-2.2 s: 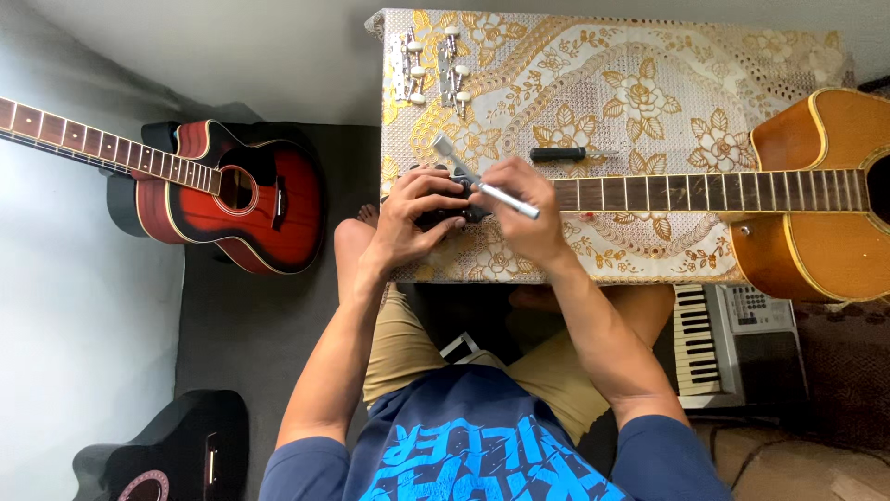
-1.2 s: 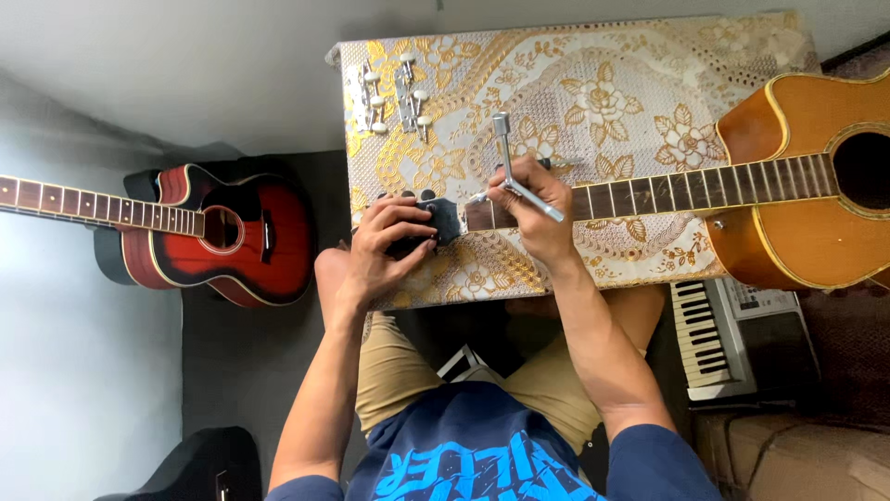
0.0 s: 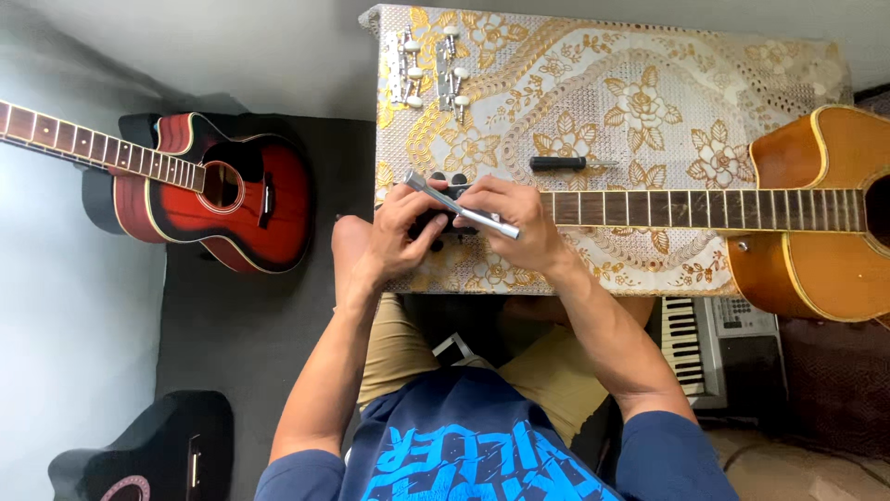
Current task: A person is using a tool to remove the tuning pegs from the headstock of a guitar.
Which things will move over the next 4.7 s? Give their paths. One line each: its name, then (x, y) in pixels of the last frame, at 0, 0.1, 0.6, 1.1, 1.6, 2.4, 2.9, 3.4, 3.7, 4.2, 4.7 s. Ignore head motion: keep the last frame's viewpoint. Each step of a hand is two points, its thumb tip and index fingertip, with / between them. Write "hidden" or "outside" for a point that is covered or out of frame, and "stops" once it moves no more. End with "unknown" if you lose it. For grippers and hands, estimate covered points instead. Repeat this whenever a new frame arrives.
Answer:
left hand: (445, 216)/(449, 209) (446, 217)/(448, 209) (447, 217)/(450, 212) (461, 231)/(459, 217) stops

